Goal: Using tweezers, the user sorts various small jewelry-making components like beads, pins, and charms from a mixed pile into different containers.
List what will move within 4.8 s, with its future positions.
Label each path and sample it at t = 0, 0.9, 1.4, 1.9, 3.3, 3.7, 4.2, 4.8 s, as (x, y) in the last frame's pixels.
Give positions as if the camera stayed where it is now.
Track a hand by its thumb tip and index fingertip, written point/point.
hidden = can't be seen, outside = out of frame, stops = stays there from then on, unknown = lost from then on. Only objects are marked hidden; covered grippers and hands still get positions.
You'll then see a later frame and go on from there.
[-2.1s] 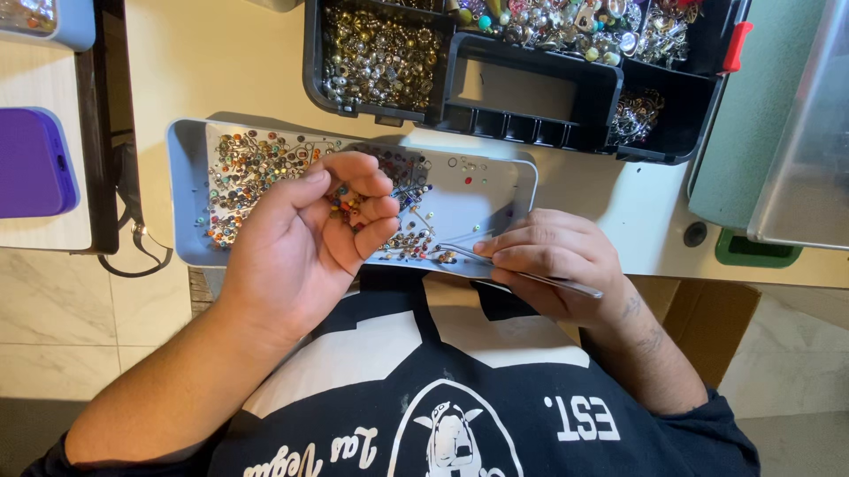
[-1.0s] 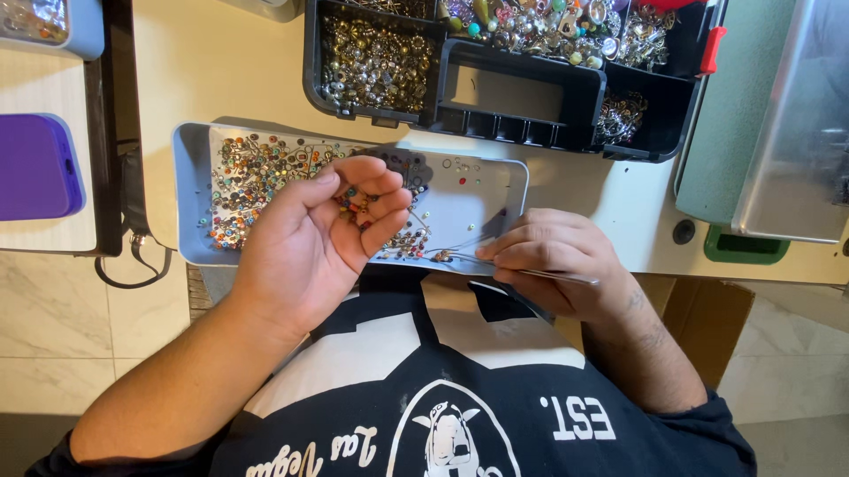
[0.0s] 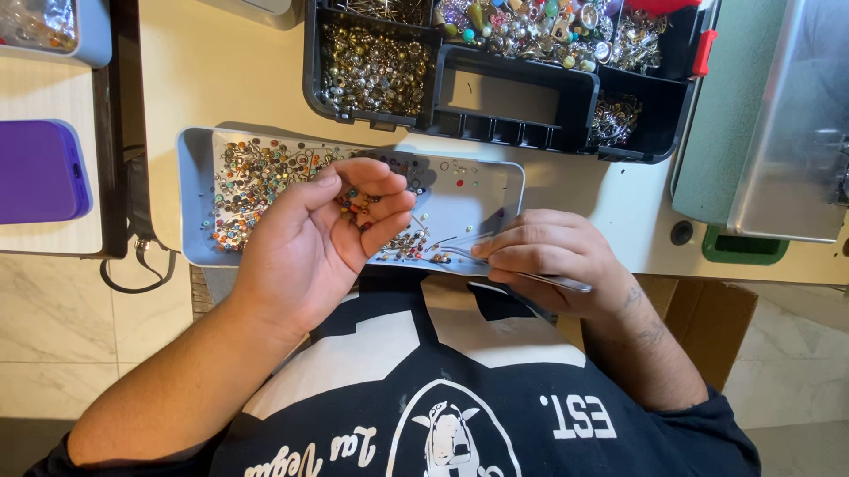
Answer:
metal tweezers: (515, 269) (509, 262) (534, 249) (532, 259) (519, 256) (574, 248) (538, 232) (505, 255)
handful of colorful beads: (357, 208) (356, 208) (380, 215) (359, 201) (357, 201) (371, 209) (370, 204) (318, 192)
left hand: (335, 181)/(380, 173) (335, 181)/(379, 173) (368, 189)/(418, 176) (343, 176)/(383, 166) (341, 178)/(378, 170) (355, 185)/(401, 167) (358, 182)/(399, 164) (294, 163)/(339, 137)
right hand: (493, 279)/(490, 264) (487, 269)/(485, 254) (504, 257)/(502, 231) (513, 267)/(512, 258) (496, 264)/(496, 253) (544, 252)/(548, 236) (514, 244)/(516, 216) (470, 263)/(479, 243)

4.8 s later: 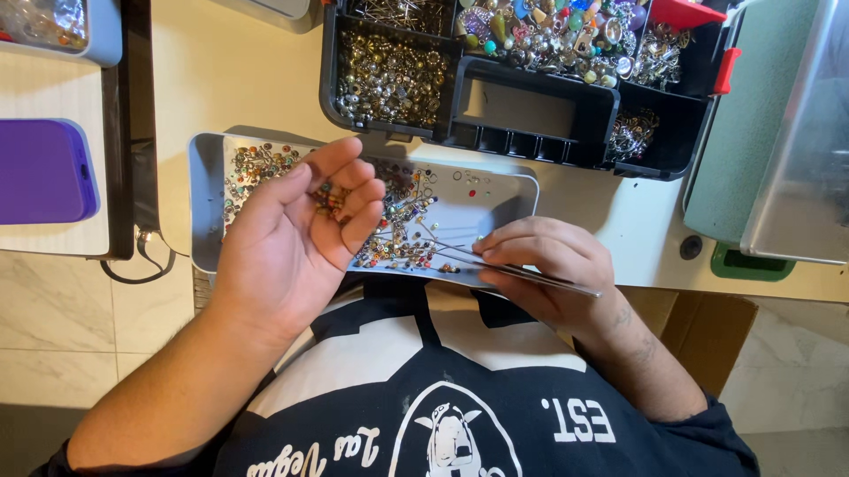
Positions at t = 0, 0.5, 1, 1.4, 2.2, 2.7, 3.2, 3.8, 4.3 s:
handful of colorful beads: (329, 200) (336, 203) (336, 203) (335, 202) (336, 210) (365, 224) (352, 215) stops
left hand: (306, 171)/(352, 145) (311, 178)/(363, 153) (313, 179)/(364, 154) (312, 179)/(361, 154) (314, 186)/(368, 170) (353, 198)/(404, 183) (333, 187)/(382, 175) stops
right hand: (481, 277)/(490, 257) (475, 267)/(490, 262) (467, 269)/(486, 260) (465, 268)/(481, 259) (484, 264)/(504, 262) (485, 279)/(499, 274) (491, 272)/(509, 272) stops

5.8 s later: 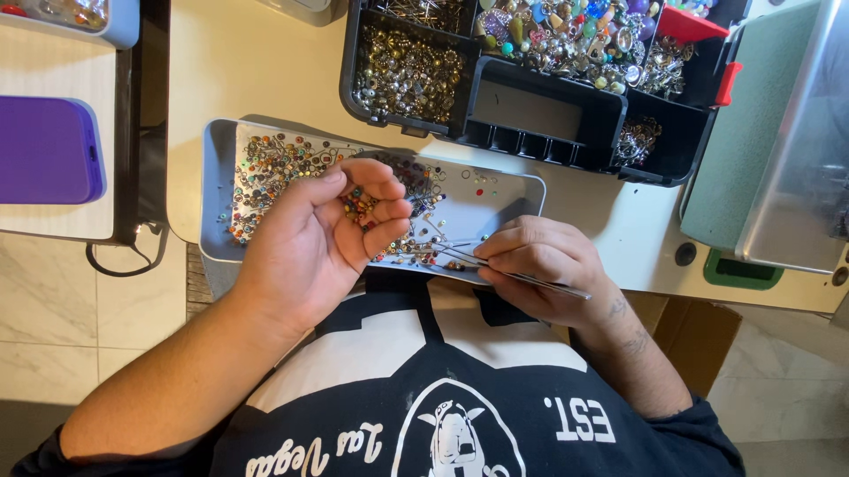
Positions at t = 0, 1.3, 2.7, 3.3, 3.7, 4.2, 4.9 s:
metal tweezers: (512, 273) (492, 269) (538, 273) (528, 276) (510, 276) (509, 280) (517, 278)
left hand: (343, 176)/(383, 175) (338, 179)/(390, 164) (358, 186)/(405, 168) (350, 179)/(396, 160) (352, 184)/(397, 168) (349, 186)/(396, 169) (345, 185)/(390, 169)
right hand: (481, 270)/(496, 266) (462, 266)/(481, 263) (504, 268)/(523, 263) (502, 277)/(511, 270) (482, 275)/(496, 272) (478, 276)/(490, 271) (490, 277)/(507, 273)

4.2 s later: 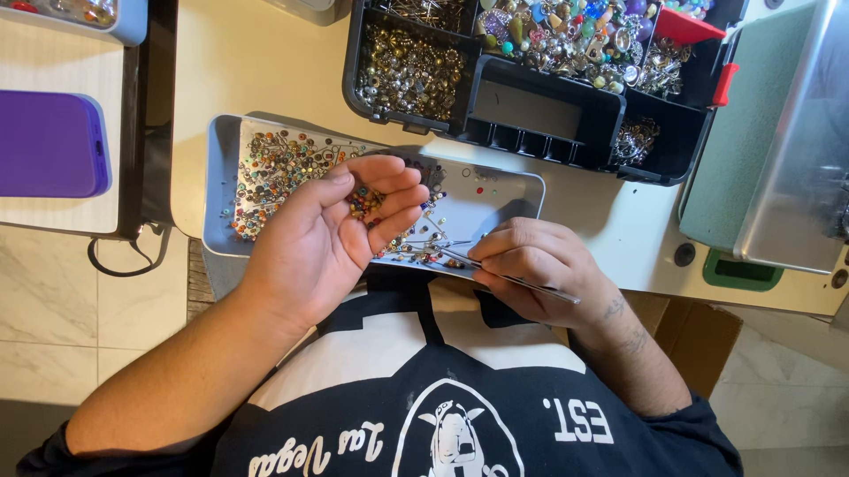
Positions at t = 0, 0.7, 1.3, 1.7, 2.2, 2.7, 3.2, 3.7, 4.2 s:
metal tweezers: (508, 276) (516, 275) (561, 275) (545, 266) (523, 252) (541, 229) (588, 177) (614, 53) (694, 77)
handful of colorful beads: (365, 203) (360, 202) (385, 212) (377, 208) (361, 202) (354, 198) (386, 194) (378, 182) (404, 152)
left hand: (350, 181)/(396, 165) (346, 181)/(391, 165) (377, 188)/(427, 181) (366, 183)/(415, 169) (347, 178)/(394, 164) (337, 176)/(385, 160) (376, 171)/(422, 160) (365, 154)/(415, 150) (392, 119)/(447, 112)
right hand: (477, 272)/(490, 267) (489, 274)/(506, 270) (532, 277)/(551, 269) (517, 265)/(534, 252) (493, 249)/(505, 250) (525, 225)/(535, 229) (590, 170)/(590, 171) (602, 40)/(614, 54) (703, 62)/(704, 70)

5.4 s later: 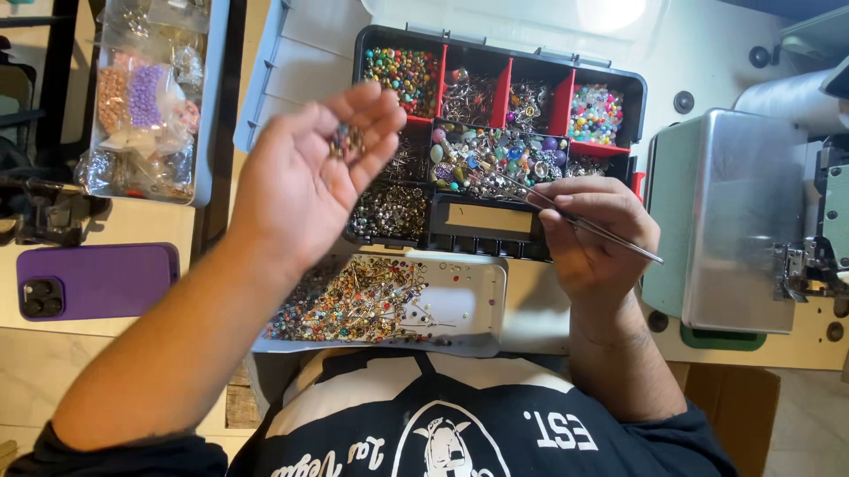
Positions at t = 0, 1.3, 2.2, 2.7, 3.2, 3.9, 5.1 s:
metal tweezers: (588, 224) (553, 291) (495, 268) (409, 284) (365, 311) (474, 332) (475, 303)
left hand: (325, 114)/(373, 94) (414, 145)/(432, 66) (459, 284)/(476, 265) (377, 303)/(404, 285) (348, 321)/(377, 305) (267, 298)/(276, 263) (270, 297)/(292, 269)
right hand: (544, 211)/(561, 204) (529, 290)/(539, 274) (638, 225)/(628, 196) unknown

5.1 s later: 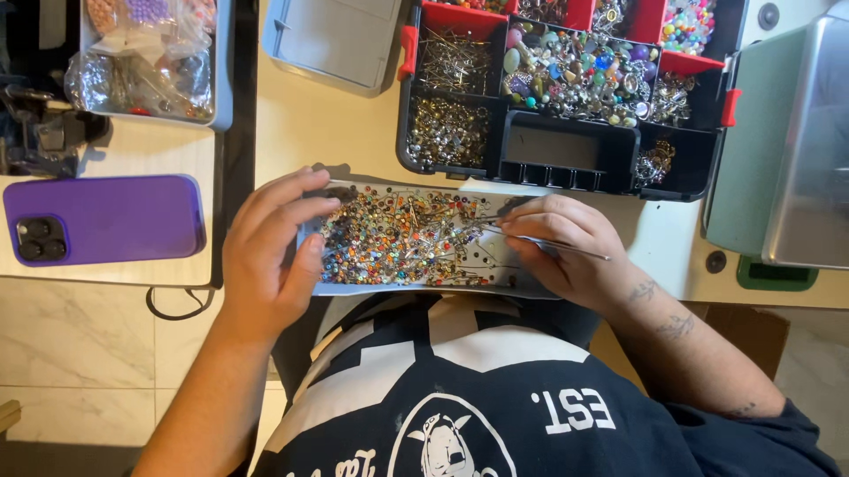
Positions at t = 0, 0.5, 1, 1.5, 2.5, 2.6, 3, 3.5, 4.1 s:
metal tweezers: (541, 241) (551, 223) (543, 261) (545, 233) (554, 298) (573, 283) (690, 166) (623, 137) (582, 255)
light blue tray of mixed beads and pins: (431, 240) (431, 239) (440, 241) (435, 236) (437, 240) (441, 238) (474, 248) (487, 249) (485, 244)
left hand: (316, 233)/(336, 203) (310, 234)/(336, 205) (309, 232)/(336, 205) (307, 234)/(337, 205) (309, 237)/(337, 207) (313, 237)/(340, 209) (373, 246)/(387, 212) (380, 244)/(394, 217) (382, 239)/(393, 203)
right hand: (514, 243)/(509, 234) (523, 223)/(517, 220) (512, 261)/(508, 259) (515, 232)/(509, 227) (520, 278)/(512, 275) (538, 271)/(527, 265) (643, 148)/(636, 147) (576, 119)/(577, 107) (538, 248)/(533, 241)

